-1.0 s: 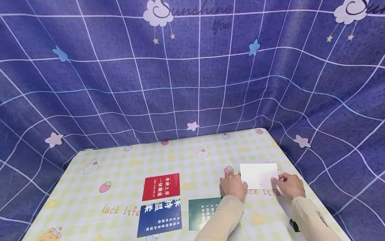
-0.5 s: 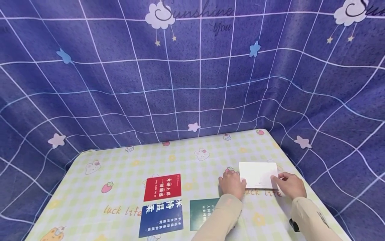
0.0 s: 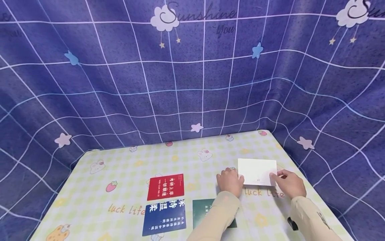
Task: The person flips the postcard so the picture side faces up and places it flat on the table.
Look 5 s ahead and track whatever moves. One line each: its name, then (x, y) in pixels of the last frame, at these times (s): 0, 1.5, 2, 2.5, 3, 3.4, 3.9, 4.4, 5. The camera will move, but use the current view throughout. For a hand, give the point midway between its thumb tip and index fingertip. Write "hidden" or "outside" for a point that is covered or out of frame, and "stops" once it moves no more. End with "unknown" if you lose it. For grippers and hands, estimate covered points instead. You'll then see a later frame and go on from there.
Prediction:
red postcard with white back: (257, 172) (230, 168) (223, 168) (220, 168) (221, 169) (221, 171) (220, 173) (217, 172) (212, 172)
left hand: (235, 175) (208, 175) (202, 175) (199, 175) (199, 175) (197, 174) (195, 174) (197, 173) (192, 174)
right hand: (271, 174) (243, 171) (236, 171) (234, 169) (236, 170) (232, 174) (234, 172) (230, 173) (224, 173)

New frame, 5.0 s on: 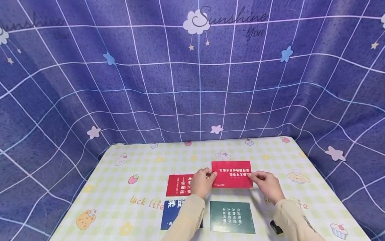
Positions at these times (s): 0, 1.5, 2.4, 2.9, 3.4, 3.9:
red postcard with white back: (232, 175) (229, 184) (227, 185) (227, 186) (228, 187) hidden
left hand: (212, 175) (208, 182) stops
right hand: (244, 177) (242, 185) stops

